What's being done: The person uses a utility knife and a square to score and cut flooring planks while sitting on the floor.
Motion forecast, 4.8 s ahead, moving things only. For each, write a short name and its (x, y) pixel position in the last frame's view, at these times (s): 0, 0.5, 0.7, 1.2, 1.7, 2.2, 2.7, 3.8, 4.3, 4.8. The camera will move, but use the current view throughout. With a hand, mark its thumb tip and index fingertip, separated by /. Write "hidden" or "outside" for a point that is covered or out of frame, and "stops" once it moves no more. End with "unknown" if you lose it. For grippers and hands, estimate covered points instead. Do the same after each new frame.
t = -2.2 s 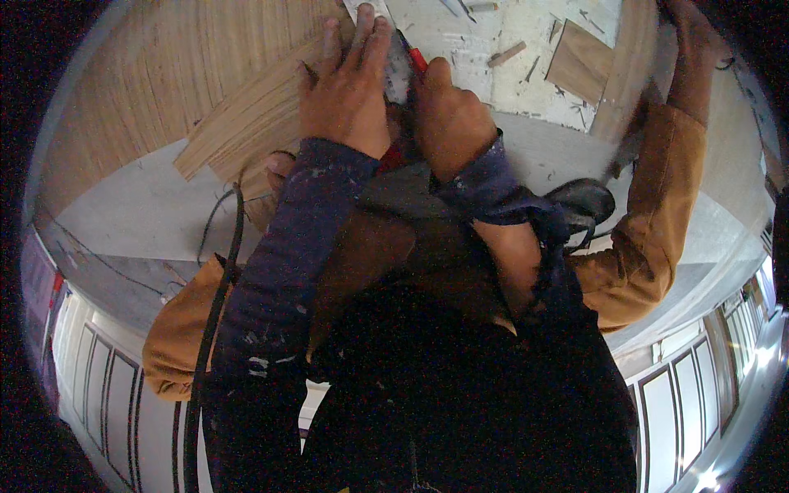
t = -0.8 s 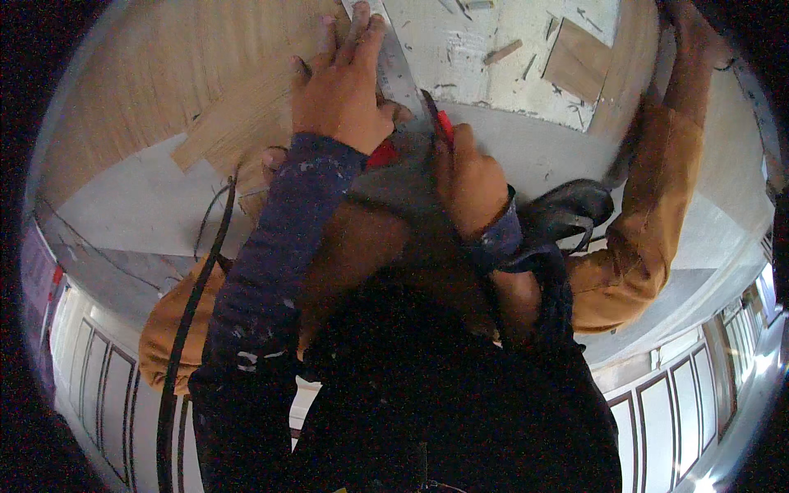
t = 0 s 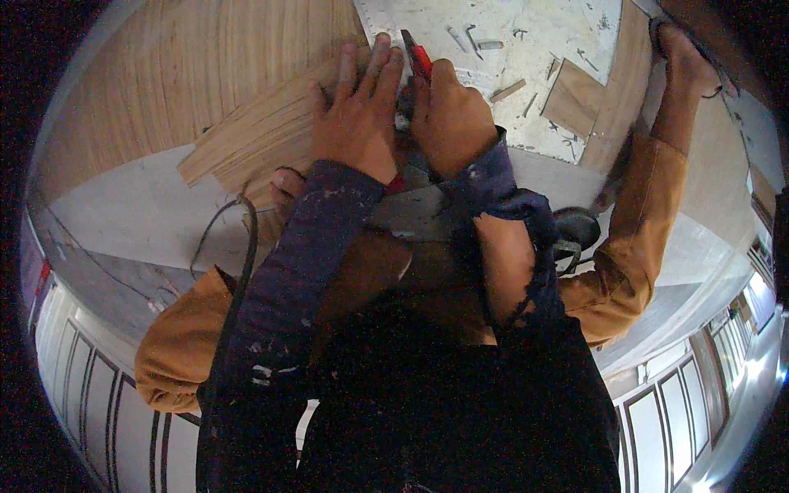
red utility knife: (420, 59) (429, 91) (430, 98) (443, 154) (424, 54) (433, 93) (442, 149) (432, 94) (451, 135) (420, 59)
left hand: (386, 107)/(394, 50) (395, 117)/(395, 51) (387, 116)/(401, 47) (395, 125)/(401, 43) (401, 123)/(402, 50) (392, 110)/(402, 50) (400, 128)/(394, 55) (395, 106)/(406, 50) (403, 128)/(398, 49) (386, 117)/(398, 51)
right hand: (417, 82)/(437, 82) (424, 114)/(444, 110) (424, 123)/(442, 119) (438, 173)/(454, 170) (418, 75)/(439, 74) (425, 119)/(444, 113) (442, 168)/(454, 167) (427, 117)/(443, 115) (448, 157)/(465, 151) (413, 84)/(430, 78)

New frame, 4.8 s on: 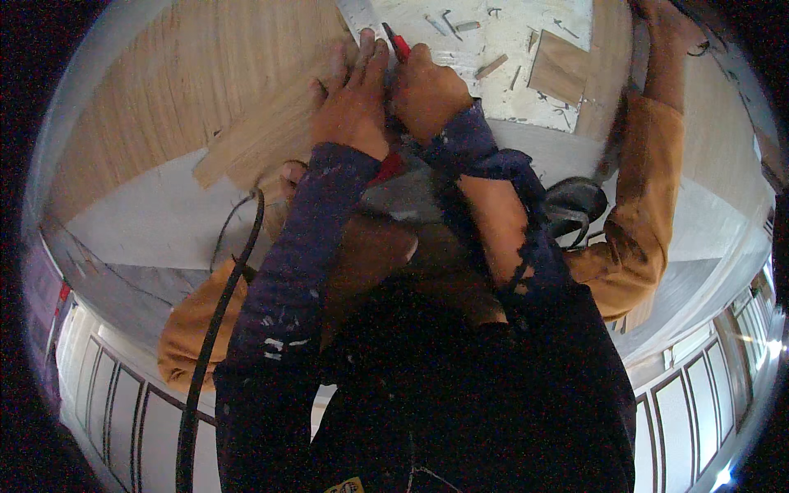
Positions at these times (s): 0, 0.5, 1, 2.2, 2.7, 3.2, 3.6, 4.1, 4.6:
red utility knife: (401, 47) (434, 133) (407, 42) (400, 46) (440, 126) (420, 11) (415, 8) (393, 7) (447, 46)
left hand: (376, 106)/(377, 41) (394, 110)/(376, 40) (394, 114)/(380, 40) (390, 107)/(377, 40) (403, 116)/(382, 41) (402, 122)/(383, 43) stops
right hand: (397, 71)/(413, 63) (435, 157)/(449, 150) (405, 65)/(422, 57) (401, 68)/(416, 59) (442, 149)/(457, 142) (391, 41)/(429, 24) (398, 42)/(418, 8) (382, 41)/(403, 16) (447, 62)/(460, 55)

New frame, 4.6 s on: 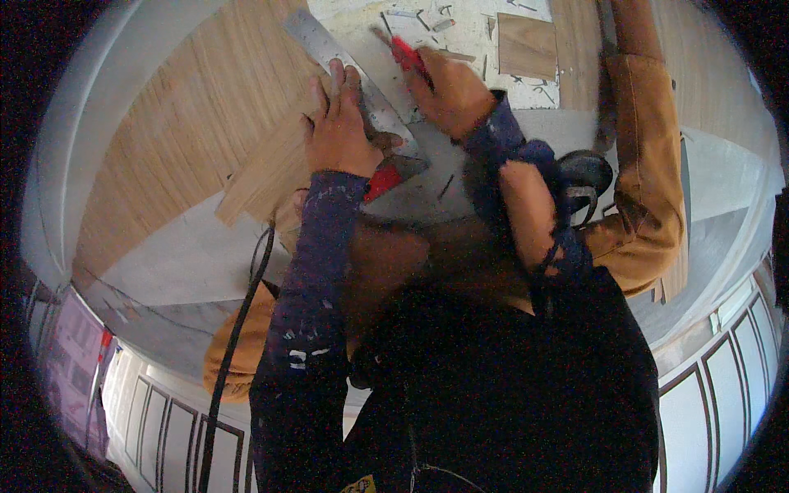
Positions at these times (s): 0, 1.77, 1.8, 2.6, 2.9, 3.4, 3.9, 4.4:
red utility knife: (406, 55) (411, 109) (406, 108) (476, 135) (530, 137) (524, 141) stops
metal try square with red handle: (374, 105) (374, 109) (375, 109) (366, 109) (439, 130) (468, 87) (485, 107) (485, 107)
notched wood-look flooring plank: (279, 165) (279, 165) (279, 165) (279, 165) (279, 165) (313, 156) (352, 141) (296, 155)
left hand: (390, 137)/(351, 70) (386, 132)/(345, 68) (386, 132)/(346, 68) (387, 179)/(375, 149) (439, 202)/(436, 176) (345, 111)/(310, 79) (345, 92)/(322, 76) (322, 118)/(305, 107)
right hand: (407, 72)/(419, 62) (417, 129)/(425, 119) (412, 126)/(420, 115) (472, 141)/(487, 135) (516, 146)/(542, 139) (469, 135)/(474, 113) (401, 136)/(408, 127) (305, 149)/(312, 96)

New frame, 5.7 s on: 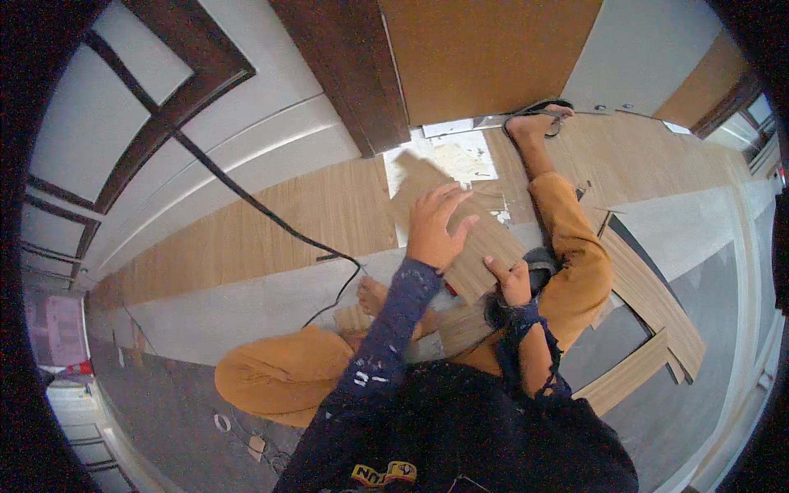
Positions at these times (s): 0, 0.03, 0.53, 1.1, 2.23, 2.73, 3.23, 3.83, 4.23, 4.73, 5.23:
notched wood-look flooring plank: (459, 228) (459, 226) (425, 202) (416, 199) (410, 192) (410, 189) (408, 186) (414, 187) (416, 190) (418, 180) (418, 181)
left hand: (472, 225)/(465, 200) (472, 226)/(464, 199) (434, 252)/(406, 227) (415, 255)/(400, 232) (405, 247)/(394, 236) (403, 246)/(394, 241) (401, 250)/(398, 224) (405, 245)/(405, 222) (398, 243)/(402, 222) (412, 251)/(414, 217) (409, 253)/(414, 215)
right hand: (483, 259)/(483, 247) (487, 259)/(487, 247) (444, 231)/(450, 225) (432, 230)/(433, 226) (443, 240)/(445, 224) (441, 241)/(443, 227) (441, 242)/(438, 228) (472, 232)/(461, 215) (458, 238)/(459, 223) (455, 244)/(471, 197) (451, 244)/(480, 192)

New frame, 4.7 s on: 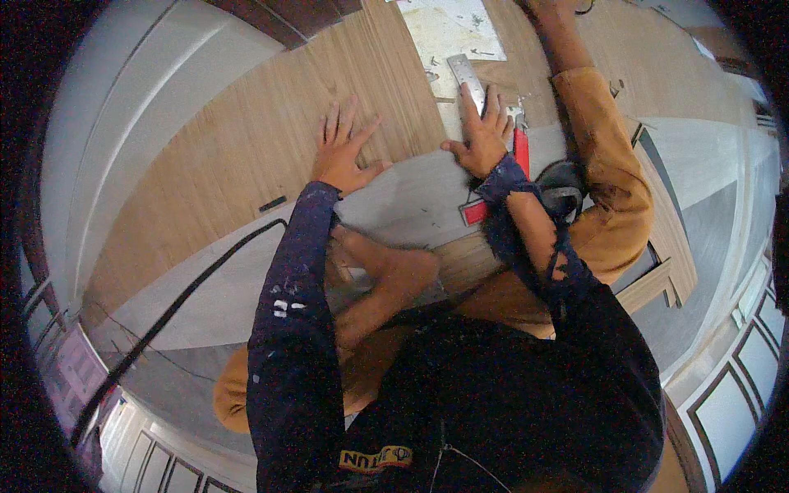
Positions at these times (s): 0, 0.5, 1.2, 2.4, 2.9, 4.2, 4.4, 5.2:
notched wood-look flooring plank: (388, 84) (394, 91) (386, 83) (395, 90) (392, 92) (388, 64) (393, 57) (415, 42)
left hand: (385, 165)/(382, 119) (382, 170)/(382, 117) (359, 154)/(349, 80) (365, 165)/(365, 89) (367, 167)/(364, 89) (437, 159)/(439, 114) (435, 150)/(436, 111) (403, 109)/(402, 58)
right hand: (445, 148)/(466, 86) (440, 150)/(479, 79) (438, 131)/(434, 66) (423, 86)/(391, 36) (452, 139)/(404, 81) (443, 109)/(440, 74) (420, 128)/(413, 86) (371, 128)/(361, 91)

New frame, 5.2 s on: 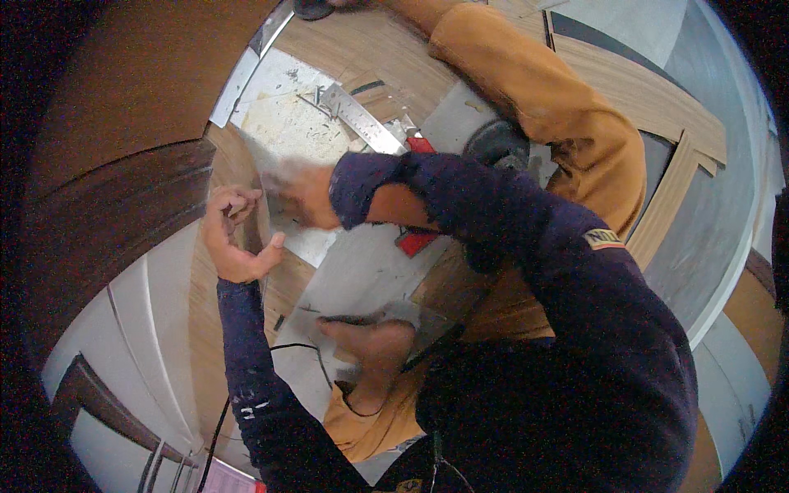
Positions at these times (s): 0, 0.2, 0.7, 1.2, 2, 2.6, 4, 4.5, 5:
notched wood-look flooring plank: (242, 179) (245, 174) (266, 184) (242, 187) (278, 172) (282, 175) (277, 172) (277, 177) (284, 171)
left hand: (278, 232)/(244, 202) (273, 228)/(242, 195) (339, 217)/(314, 203) (304, 224)/(269, 202) (325, 218)/(273, 214) (338, 234)/(293, 213) (269, 180)/(239, 174) (248, 174)/(224, 169) (242, 176)/(222, 173)
right hand: (299, 225)/(271, 202) (287, 222)/(257, 206) (378, 178)/(351, 137) (364, 273)/(323, 249) (321, 165)/(296, 128) (335, 187)/(293, 154) (341, 216)/(287, 165) (347, 222)/(287, 173) (312, 146)/(283, 124)

